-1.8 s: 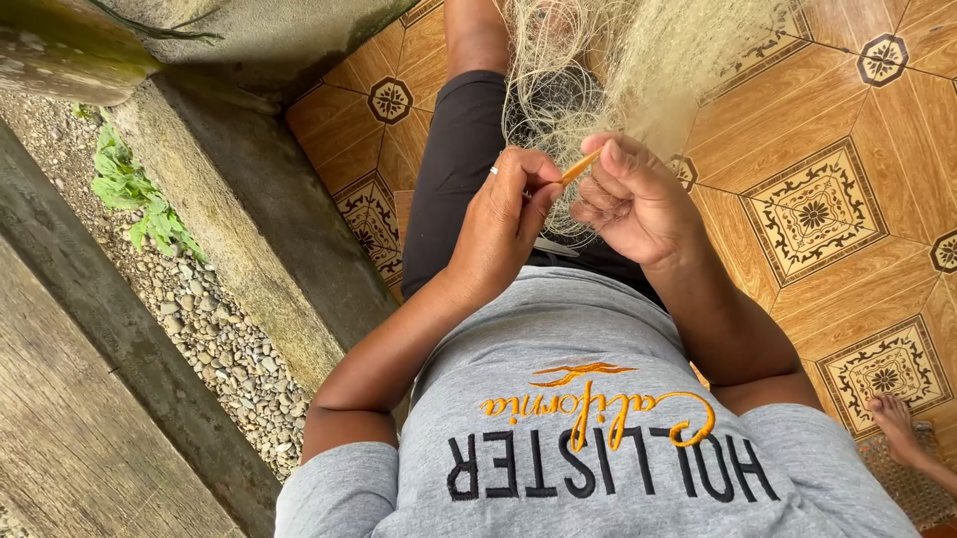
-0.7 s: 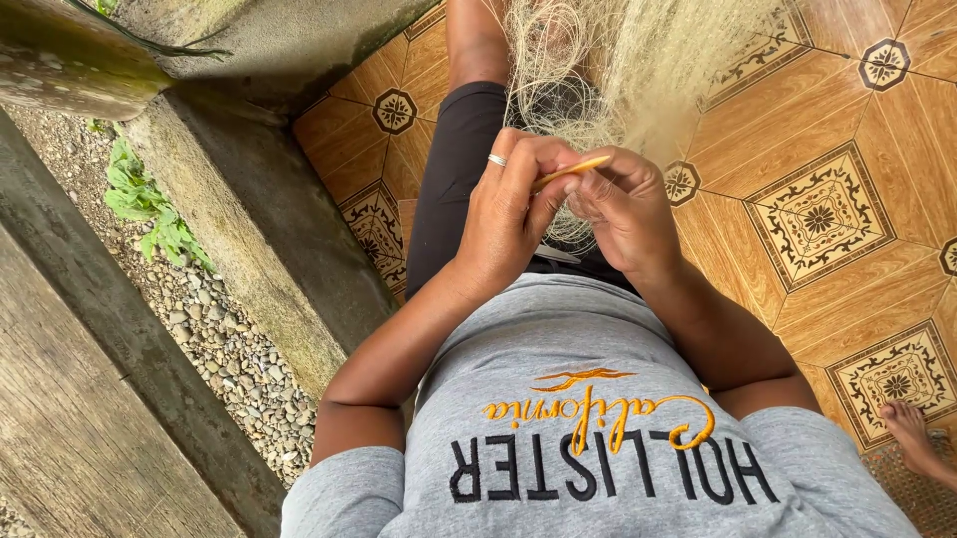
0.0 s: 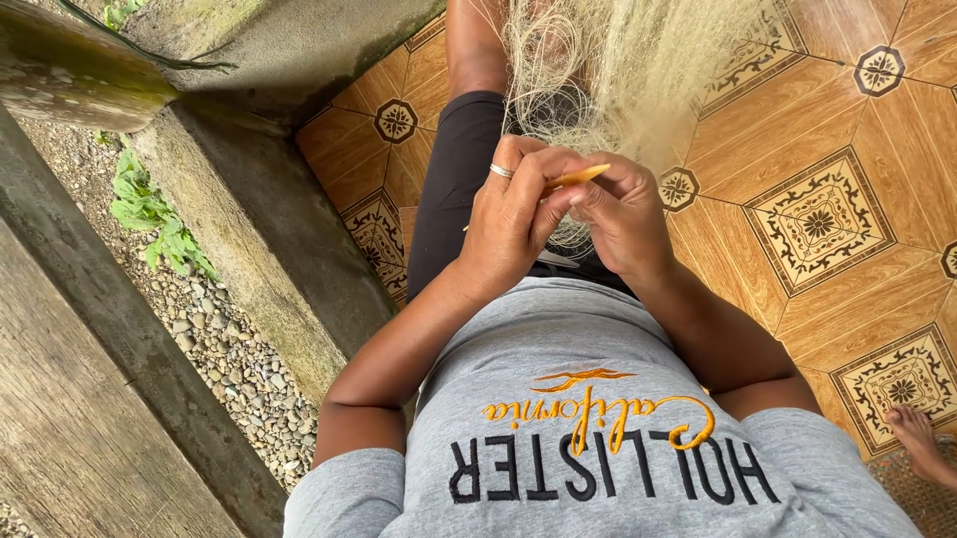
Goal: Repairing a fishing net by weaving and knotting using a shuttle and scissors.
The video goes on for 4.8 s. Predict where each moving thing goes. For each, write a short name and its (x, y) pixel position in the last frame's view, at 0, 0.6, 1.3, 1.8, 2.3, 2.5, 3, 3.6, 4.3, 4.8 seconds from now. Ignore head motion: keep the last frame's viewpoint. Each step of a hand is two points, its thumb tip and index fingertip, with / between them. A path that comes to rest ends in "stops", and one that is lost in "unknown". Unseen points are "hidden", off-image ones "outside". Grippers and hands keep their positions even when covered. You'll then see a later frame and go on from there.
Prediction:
yellow netting shuttle: (556, 182) (463, 231) (512, 194) (487, 238) (497, 237) (520, 220) (521, 199) (528, 207) (508, 202) (490, 195)
pale nylon fishing net: (628, 90) (620, 96) (614, 100) (616, 101) (617, 102) (617, 101) (613, 102) stops
left hand: (582, 186)/(583, 154) (439, 247)/(422, 223) (530, 194)/(530, 188) (550, 242)/(538, 245) (550, 230)/(543, 237) (553, 220)/(539, 229) (553, 192)/(537, 212) (562, 201)/(550, 214) (540, 192)/(527, 214) (523, 184)/(505, 210)
right hand: (566, 185)/(564, 175) (571, 168)/(564, 162) (578, 168)/(561, 164) (583, 167)/(566, 169) (589, 164)/(564, 161) (594, 163)/(569, 151) (578, 175)/(573, 140) (572, 167)/(572, 144) (580, 162)/(578, 151) (589, 162)/(585, 157)

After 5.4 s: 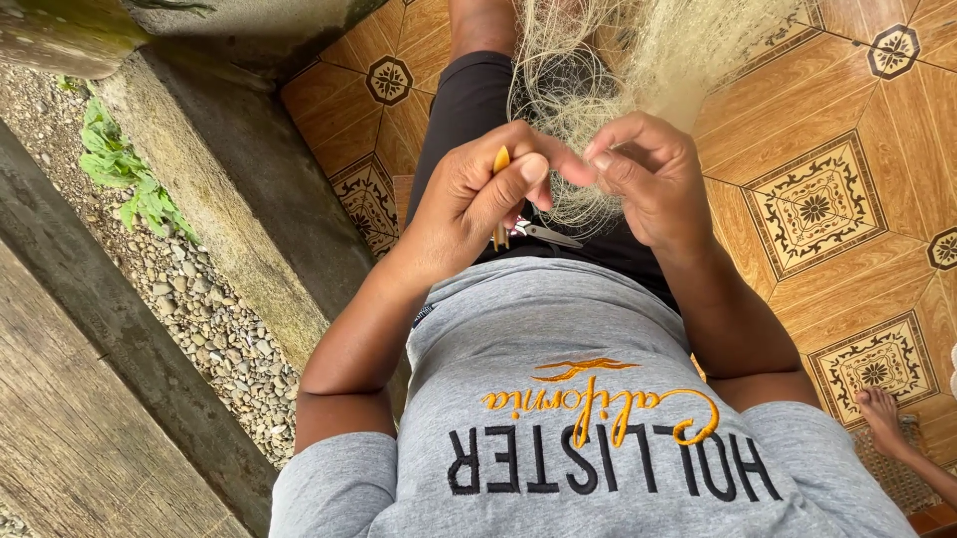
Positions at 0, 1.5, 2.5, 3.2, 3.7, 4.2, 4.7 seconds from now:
yellow netting shuttle: (501, 197) (534, 196) (537, 181) (476, 195) (485, 200) (495, 203) (513, 195)
left hand: (539, 164)/(537, 192) (568, 170)/(566, 200) (583, 144)/(586, 99) (479, 133)/(487, 141) (494, 141)/(496, 146) (505, 155)/(509, 158) (535, 151)/(536, 154)
right hand: (598, 162)/(598, 153) (572, 194)/(570, 179) (623, 223)/(596, 158) (644, 161)/(645, 120) (684, 158)/(693, 155) (582, 178)/(572, 173) (633, 193)/(626, 160)

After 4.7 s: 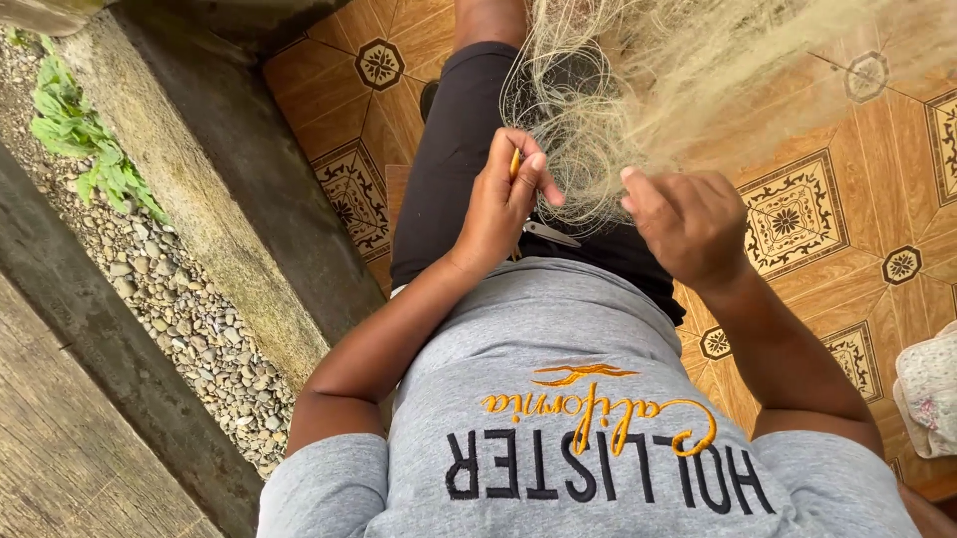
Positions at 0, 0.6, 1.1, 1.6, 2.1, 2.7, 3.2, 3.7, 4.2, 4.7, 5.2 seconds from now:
yellow netting shuttle: (514, 197) (529, 184) (505, 182) (491, 192) (488, 209) (479, 186) (484, 222) (493, 218) (496, 223) (524, 186) (504, 187)
pale nylon fishing net: (658, 90) (654, 91) (652, 88) (654, 95) (651, 97) (647, 95) (644, 98) (646, 102) (644, 103) (637, 104) (633, 101)
left hand: (539, 154)/(540, 157) (560, 136)/(559, 141) (531, 129)/(530, 135) (513, 139)/(515, 144) (515, 159)/(514, 164) (510, 169)/(503, 161) (535, 221)/(492, 148) (541, 205)/(540, 227) (537, 178)/(551, 209) (553, 170)/(554, 165) (564, 166)/(547, 176)
right hand: (635, 202)/(629, 169) (606, 172)/(640, 159) (584, 184)/(598, 144) (609, 188)/(621, 175) (580, 187)/(595, 170) (577, 206)/(596, 171) (582, 218)/(601, 169) (581, 229)/(600, 186) (590, 230)/(606, 193) (591, 214)/(614, 183) (578, 227)/(591, 202)

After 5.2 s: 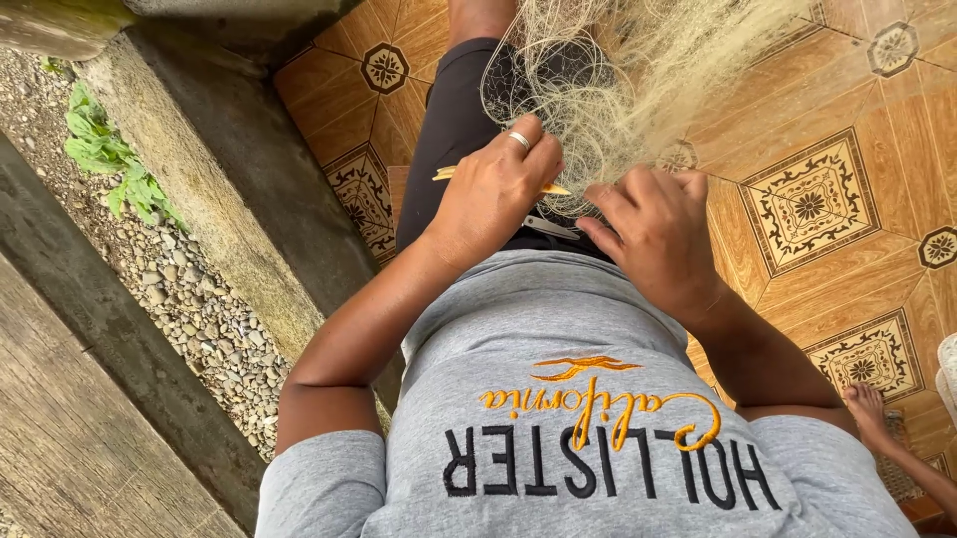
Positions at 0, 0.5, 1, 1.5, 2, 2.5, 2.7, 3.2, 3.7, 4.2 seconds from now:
yellow netting shuttle: (502, 181) (513, 192) (517, 119) (514, 99) (509, 101) (510, 93) (489, 95) (485, 84) (494, 86) (506, 87)
pale nylon fishing net: (628, 90) (646, 53) (650, 55) (661, 54) (658, 62) (649, 66) (641, 67) stops
left hand: (561, 158)/(544, 168) (562, 171)/(551, 167) (553, 111)/(551, 103) (532, 86)/(543, 73) (520, 30)/(538, 44) (543, 52)/(538, 60) (521, 49)/(520, 60) (517, 39)/(513, 50) (524, 45)/(521, 49) (540, 51)/(529, 54)
right hand: (578, 219)/(590, 193) (571, 229)/(576, 209) (592, 226)/(599, 191) (618, 212)/(624, 165) (620, 188)/(642, 133) (627, 159)/(654, 71) (611, 157)/(650, 66) (602, 173)/(609, 117) (606, 170)/(610, 123) (602, 174)/(624, 81)

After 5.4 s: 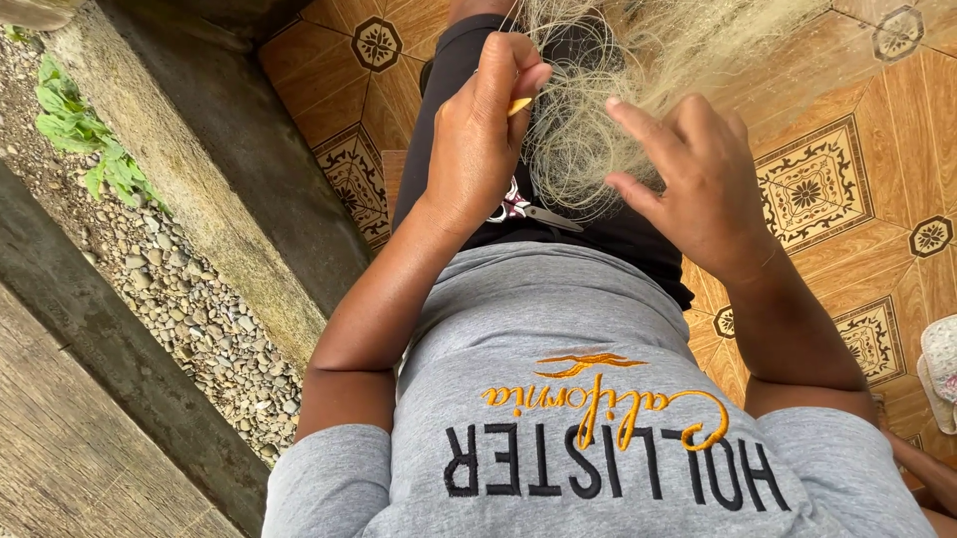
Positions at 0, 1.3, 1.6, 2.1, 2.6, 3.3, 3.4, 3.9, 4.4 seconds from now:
yellow netting shuttle: (511, 109) (529, 134) (531, 136) (523, 103) (512, 92) (478, 212) (522, 205) (546, 201) (553, 197)
left hand: (527, 94)/(531, 61) (562, 102)/(548, 82) (564, 107)/(551, 80) (545, 84)/(542, 63) (546, 70)/(536, 65) (496, 160)/(495, 145) (543, 215)/(541, 209) (532, 205)/(553, 188) (544, 206)/(547, 189)
right hand: (607, 175)/(611, 103) (615, 130)/(604, 123) (617, 132)/(611, 88) (624, 123)/(628, 71) (638, 103)/(638, 82) (630, 135)/(645, 90) (627, 139)/(639, 91) (632, 152)/(645, 110) (604, 178)/(610, 140)

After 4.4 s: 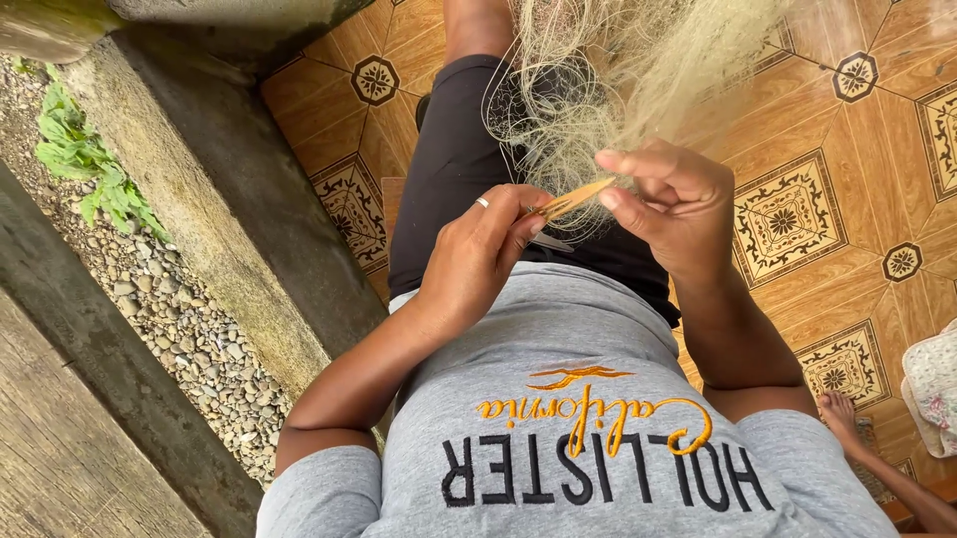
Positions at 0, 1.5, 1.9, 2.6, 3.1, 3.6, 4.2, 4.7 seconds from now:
yellow netting shuttle: (550, 211) (646, 263) (619, 286) (529, 323) (467, 402) (519, 303) (510, 233) (526, 229)
left hand: (542, 219)/(544, 203) (667, 320)/(671, 341) (628, 324)/(625, 339) (553, 344)/(543, 348) (452, 468)/(447, 470) (509, 321)/(536, 293) (525, 230)/(529, 218) (530, 230)/(535, 223)
right hand: (597, 193)/(603, 158) (595, 175)/(607, 137) (616, 173)/(636, 132) (607, 158)/(625, 121) (585, 178)/(596, 151) (579, 192)/(588, 173) (571, 194)/(579, 178) (571, 198)/(580, 181)

